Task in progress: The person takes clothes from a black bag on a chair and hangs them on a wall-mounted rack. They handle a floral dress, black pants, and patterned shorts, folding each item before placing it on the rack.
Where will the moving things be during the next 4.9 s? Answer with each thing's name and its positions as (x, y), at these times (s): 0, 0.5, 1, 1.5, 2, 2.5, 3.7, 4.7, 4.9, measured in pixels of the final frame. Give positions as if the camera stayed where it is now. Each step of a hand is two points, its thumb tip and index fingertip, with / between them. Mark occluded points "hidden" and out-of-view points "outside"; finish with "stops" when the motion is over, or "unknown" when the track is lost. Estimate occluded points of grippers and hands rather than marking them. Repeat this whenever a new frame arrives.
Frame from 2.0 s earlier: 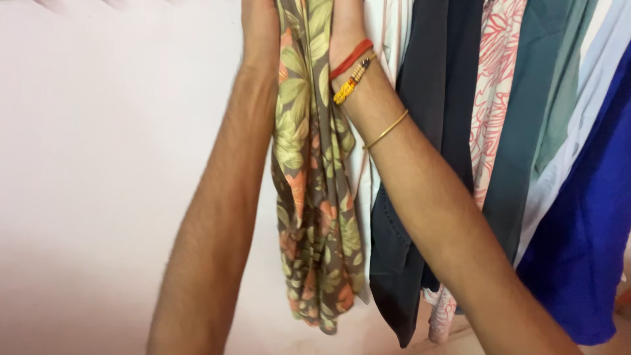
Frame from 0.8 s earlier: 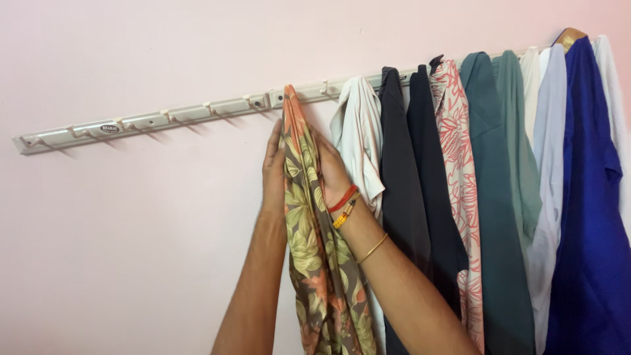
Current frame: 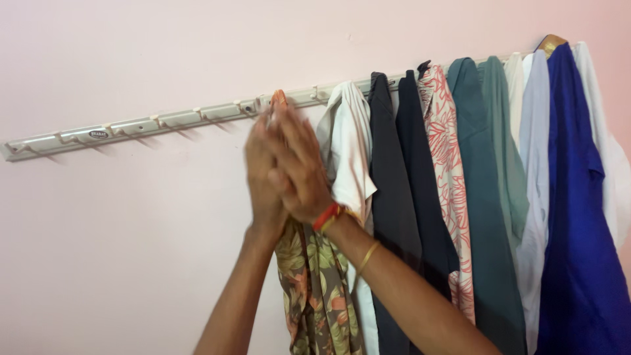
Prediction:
green and orange floral dress: (310, 256) (314, 265) (310, 260) (325, 268) (312, 254) (335, 271) (326, 258) (313, 263) (325, 273)
left hand: (293, 152)/(277, 123) (300, 205)/(285, 178) (305, 249)/(275, 216) (316, 286)/(317, 274) (292, 304)/(278, 286) (327, 299)/(333, 295) (356, 256)/(333, 213) (331, 242)/(323, 220) (336, 195)/(326, 170)
right hand: (277, 174)/(265, 127) (292, 218)/(288, 174) (351, 252)/(328, 249) (347, 285)/(348, 268) (353, 280)/(356, 257) (353, 284)/(347, 282) (379, 233)/(364, 211) (353, 224)/(357, 196) unknown

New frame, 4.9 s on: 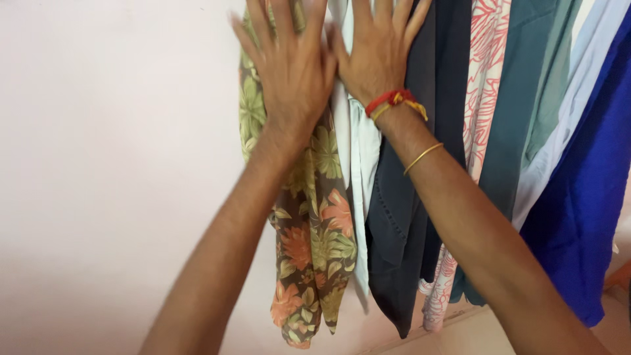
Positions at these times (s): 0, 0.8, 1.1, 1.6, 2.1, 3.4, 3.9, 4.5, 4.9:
green and orange floral dress: (301, 148) (286, 135) (286, 132) (294, 135) (278, 153) (317, 153) hidden hidden hidden
left hand: (328, 41)/outside (310, 268)/(321, 239) (318, 326)/(326, 295) (343, 191)/(318, 173) (299, 145)/(262, 108) (502, 222)/(513, 190) outside outside outside

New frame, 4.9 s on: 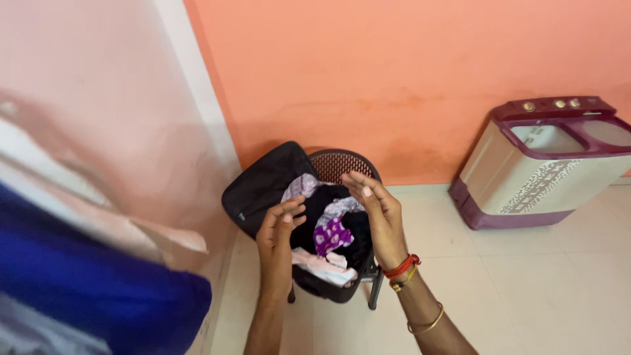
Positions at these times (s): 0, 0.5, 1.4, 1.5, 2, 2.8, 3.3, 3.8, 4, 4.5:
black drawstring pants: (314, 210) (314, 210) (314, 210) (314, 210) (314, 210) (314, 210) (314, 210) (314, 210) (313, 207) (331, 228)
left hand: (288, 216)/(298, 205) (308, 168)/(317, 159) (317, 151)/(322, 145) (316, 148)/(320, 142) (294, 122)/(294, 112) (297, 125)/(288, 112) (299, 155)/(292, 146) (307, 210)/(298, 201) (307, 220)/(293, 209) (338, 250)/(327, 239)
right hand: (366, 187)/(351, 173) (366, 148)/(353, 141) (370, 109)/(355, 109) (367, 109)/(352, 109) (340, 104)/(328, 101) (316, 95)/(305, 95) (313, 121)/(304, 122) (317, 179)/(313, 177) (315, 192)/(311, 188) (344, 229)/(337, 222)

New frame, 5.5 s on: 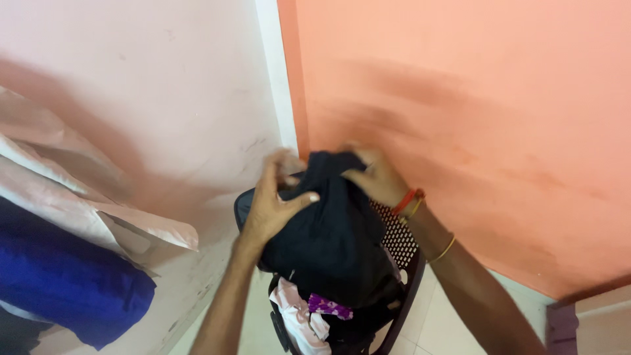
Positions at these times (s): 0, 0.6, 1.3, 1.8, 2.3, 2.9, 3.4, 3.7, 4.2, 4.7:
black drawstring pants: (325, 232) (276, 211) (297, 193) (260, 188) (237, 186) (257, 189) (272, 220) (263, 200) (288, 224) (316, 224)
left hand: (319, 199)/(300, 166) (249, 135)/(222, 122) (223, 155)/(222, 141) (160, 101)/(168, 99) (126, 102)/(141, 102) (133, 105)/(128, 105) (239, 99)/(247, 100) (226, 87)/(239, 88) (189, 107)/(197, 110) (200, 127)/(205, 132)
right hand: (338, 171)/(331, 155) (333, 131)/(340, 120) (328, 71)/(344, 81) (314, 68)/(337, 82) (319, 72)/(310, 80) (328, 63)/(319, 76) (258, 136)/(245, 117) (301, 151)/(305, 118) (354, 130)/(353, 122) (369, 92)/(375, 81)

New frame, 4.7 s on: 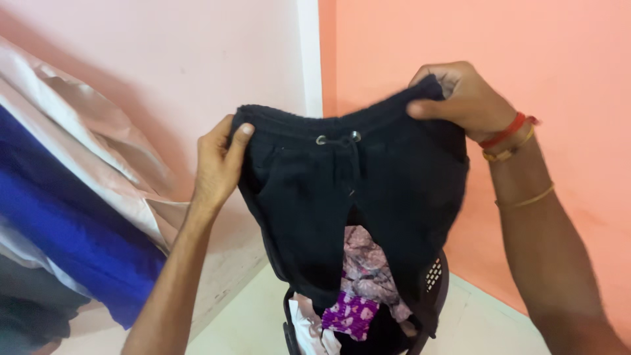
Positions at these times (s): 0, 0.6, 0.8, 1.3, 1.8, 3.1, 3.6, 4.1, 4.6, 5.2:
black drawstring pants: (350, 197) (323, 199) (313, 198) (273, 251) outside outside outside outside outside outside
left hand: (248, 120)/(251, 125) (225, 123)/(221, 127) (216, 133)/(210, 137) (166, 209)/(163, 218) outside outside outside unknown
right hand: (400, 99)/(406, 90) (383, 93)/(396, 83) (365, 99)/(374, 88) (293, 152)/(300, 138) (160, 217)/(167, 200) outside outside outside unknown

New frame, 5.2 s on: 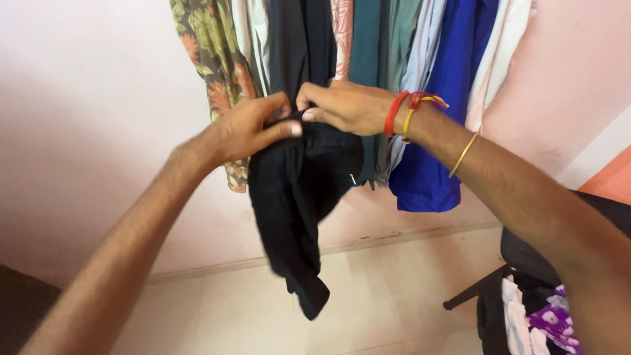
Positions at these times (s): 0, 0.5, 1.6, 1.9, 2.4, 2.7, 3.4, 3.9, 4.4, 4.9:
black drawstring pants: (296, 192) (318, 206) (310, 185) (323, 210) (334, 187) (338, 195) (336, 215) (332, 238) (326, 222) (322, 234)
left hand: (298, 132)/(280, 121) (296, 170)/(280, 157) (277, 139)/(264, 134) (284, 141)/(281, 133) (292, 105)/(300, 107) (303, 127)/(293, 128) (311, 168)/(312, 157) (309, 182)/(305, 184) (304, 173)/(298, 164) (308, 184)/(301, 186)
right hand: (306, 114)/(308, 105) (330, 145)/(343, 137) (351, 136)/(373, 129) (352, 144)/(369, 138) (337, 102)/(338, 93) (332, 102)/(327, 103) (328, 144)/(329, 147) (324, 178)/(323, 172) (321, 164)/(323, 160) (317, 185)/(320, 177)

